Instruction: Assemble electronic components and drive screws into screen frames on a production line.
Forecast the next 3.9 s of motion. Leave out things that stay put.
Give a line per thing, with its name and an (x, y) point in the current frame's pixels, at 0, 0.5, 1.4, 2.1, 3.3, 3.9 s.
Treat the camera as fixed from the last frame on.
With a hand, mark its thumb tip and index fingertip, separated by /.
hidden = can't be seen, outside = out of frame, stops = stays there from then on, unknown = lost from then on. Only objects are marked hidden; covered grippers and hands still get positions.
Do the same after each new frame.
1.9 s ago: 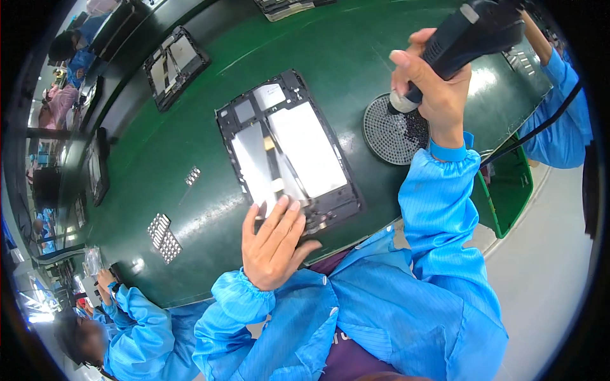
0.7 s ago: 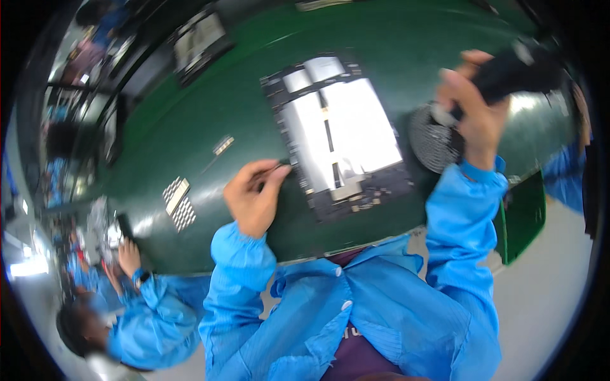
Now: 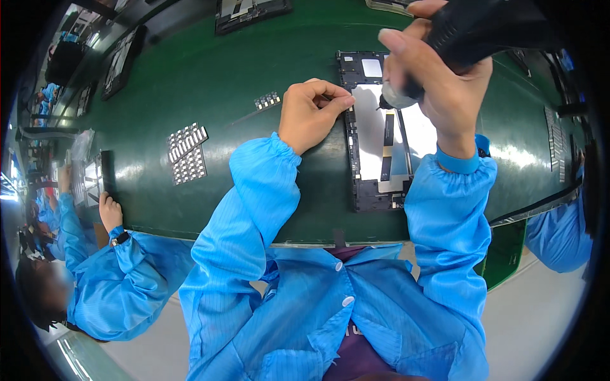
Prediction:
black electric screwdriver: (467, 36) (412, 27) (406, 27) (478, 40) (541, 135) (536, 127)
clear strip of small metal parts: (267, 101) (267, 101) (267, 101) (277, 100) (296, 110) hidden
left hand: (348, 102)/(346, 99) (352, 99)/(344, 96) (351, 98)/(346, 96) (272, 110)/(257, 98) (281, 111)/(277, 108) (298, 108)/(295, 106)
right hand: (391, 35)/(412, 10) (347, 37)/(366, 12) (342, 47)/(360, 17) (399, 34)/outside (501, 117)/(515, 107) (498, 115)/(510, 106)

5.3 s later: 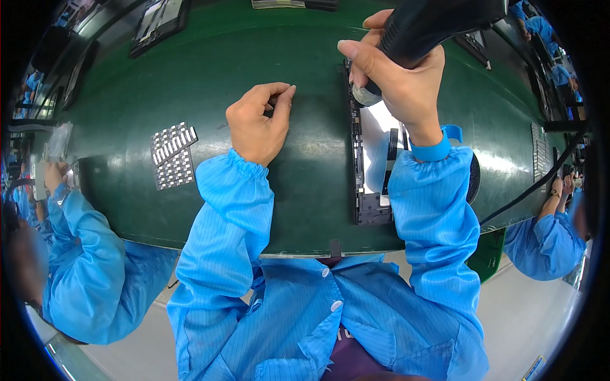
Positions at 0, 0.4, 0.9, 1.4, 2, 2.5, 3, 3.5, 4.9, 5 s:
black electric screwdriver: (419, 30) (416, 32) (527, 119) (518, 144) (459, 126) (469, 120) (534, 160) (529, 157) (522, 122) (493, 83)
tablet screen frame: (389, 145) (389, 145) (389, 145) (430, 62) (120, 59) stops
tablet screen frame: (294, 4) (294, 4) (294, 4) (294, 4) outside outside (396, 148) (403, 138) (386, 143) (386, 143)
left hand: (289, 90)/(286, 87) (276, 93)/(290, 84) (305, 99)/(304, 78) (365, 115)/(371, 85) (221, 19)/(230, 1) outside (335, 216)/(357, 190) (364, 216)/(379, 196) (352, 104)/(347, 102) (353, 107)/(349, 105)
right hand: (346, 48)/(363, 25) (343, 51)/(359, 27) (485, 96)/(501, 78) (466, 135)/(484, 116) (435, 138)/(450, 119) (438, 134)/(448, 117) (507, 139)/(515, 133) (497, 138)/(506, 133) (473, 103)/(486, 76) (430, 73)/(446, 41)

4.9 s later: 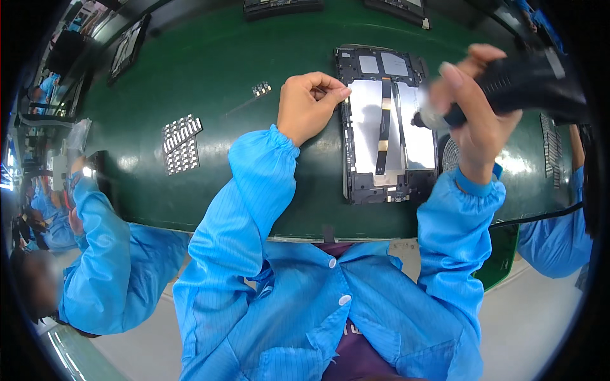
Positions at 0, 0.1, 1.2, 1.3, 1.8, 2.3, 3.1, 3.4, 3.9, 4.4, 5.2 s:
black electric screwdriver: (510, 88) (467, 46) (394, 49) (386, 48) (394, 42) (418, 25) (386, 12) (533, 109) (532, 126) (530, 124) (415, 12)
clear strip of small metal parts: (261, 90) (261, 90) (261, 90) (261, 90) (261, 87) (269, 94) (291, 103) (300, 102) hidden hidden (310, 86)
left hand: (346, 92)/(342, 91) (348, 95)/(344, 93) (340, 101)/(338, 100) (339, 101)/(338, 100) (267, 78)/(263, 70) (272, 102)/(261, 91) (287, 110)/(277, 107) (302, 95)/(293, 95) (332, 108)/(326, 104) (304, 93)/(300, 86) (312, 78)/(309, 78)
right hand: (452, 72)/(465, 44) (399, 45)/(413, 13) (335, 57)/(340, 43) (330, 47)/(347, 26) (330, 47)/(351, 33) (367, 49)/(349, 22) (397, 34)/(346, 33) (552, 134)/(497, 70) (548, 149)/(511, 99) (543, 146)/(506, 98) (462, 21)/(366, 3)

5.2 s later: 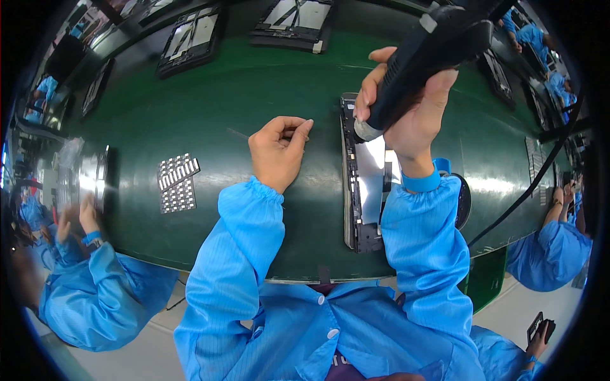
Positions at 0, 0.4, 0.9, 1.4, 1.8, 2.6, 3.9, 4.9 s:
black electric screwdriver: (417, 67) (412, 67) (412, 73) (403, 78) (498, 145) (437, 162) (468, 137) (514, 173)
tablet screen frame: (381, 173) (381, 173) (381, 173) (381, 173) (381, 173) (357, 22) (96, 108) (96, 108)
tablet screen frame: (294, 21) (294, 21) (294, 21) (294, 21) (294, 21) (294, 21) (333, 63) (387, 170)
clear strip of small metal parts: (307, 131) (306, 134) (296, 129) (285, 135) (276, 140) stops
left hand: (309, 123)/(305, 123) (312, 124)/(309, 124) (308, 126)/(308, 123) (298, 126)/(311, 117) (344, 174)/(348, 153) (326, 57)/(327, 40) (223, 78)/(230, 51) (372, 249)/(380, 220)
right hand: (463, 78)/(369, 53) (456, 76)/(366, 59) (458, 96)/(359, 68) (465, 88)/(365, 57) (541, 183)/(477, 102) (462, 189)/(394, 151) (480, 156)/(446, 159) (529, 193)/(496, 149)

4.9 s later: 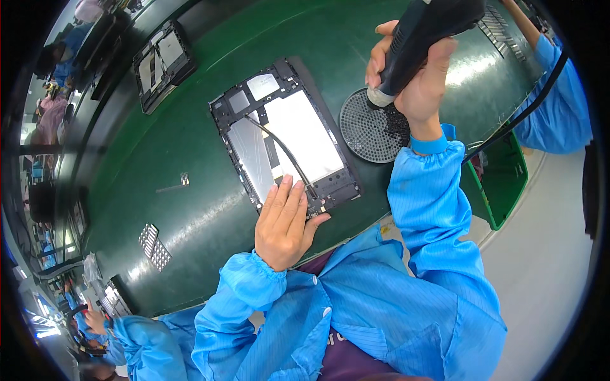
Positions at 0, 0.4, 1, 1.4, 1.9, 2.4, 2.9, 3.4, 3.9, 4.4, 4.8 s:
black electric screwdriver: (419, 40) (415, 39) (394, 32) (202, 61) (179, 89) (168, 103) (177, 61) (364, 14) (425, 28) (420, 29) (430, 28)
clear strip of small metal parts: (184, 178) (184, 178) (184, 178) (184, 178) (184, 178) (187, 174) (190, 171) (193, 164) (192, 172) (188, 171) hidden
left hand: (320, 219)/(302, 191) (287, 205)/(292, 197) (232, 158)/(231, 153) (234, 139)/(230, 136) (232, 140)/(233, 141) (199, 150)/(199, 145) (193, 176)/(183, 167) (195, 169)/(186, 160) (193, 175)/(184, 175) (190, 174)/(181, 177) (185, 166)/(180, 166)
right hand: (462, 51)/(377, 30) (456, 47)/(376, 31) (473, 51)/(334, 15) (247, 22)/(172, 74) (189, 62)/(165, 96) (170, 102)/(162, 120) (206, 39)/(159, 79) (437, 24)/(297, 17) (464, 44)/(375, 18) (453, 40)/(372, 24) (491, 54)/(369, 4)

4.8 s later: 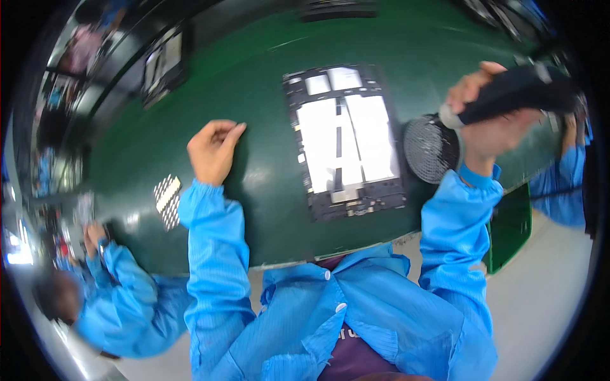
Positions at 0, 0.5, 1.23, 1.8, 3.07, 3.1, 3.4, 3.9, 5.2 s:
black electric screwdriver: (510, 93) (280, 37) (274, 39) (295, 40) (400, 111) (399, 111) (390, 118) (402, 104) (496, 85)
tablet screen frame: (345, 141) (345, 141) (345, 141) (345, 141) (181, 54) (180, 54) (170, 55) stops
tablet screen frame: (337, 9) (337, 9) (337, 9) (337, 9) (337, 9) (337, 9) (337, 9) outside (352, 132)
left hand: (240, 129)/(234, 128) (249, 126)/(250, 121) (225, 127)/(231, 117) (196, 130)/(188, 116) (196, 91)/(195, 84) (190, 92)/(189, 85) (229, 59)/(237, 40) (243, 39)/(241, 23) (383, 224)/(383, 172)
right hand: (541, 125)/(477, 58) (313, 17)/(251, 44) (294, 30)/(250, 52) outside/(254, 14) (427, 127)/(352, 107) (421, 127)/(348, 108) (404, 129)/(343, 117) (418, 117)/(355, 103) (519, 102)/(463, 63)

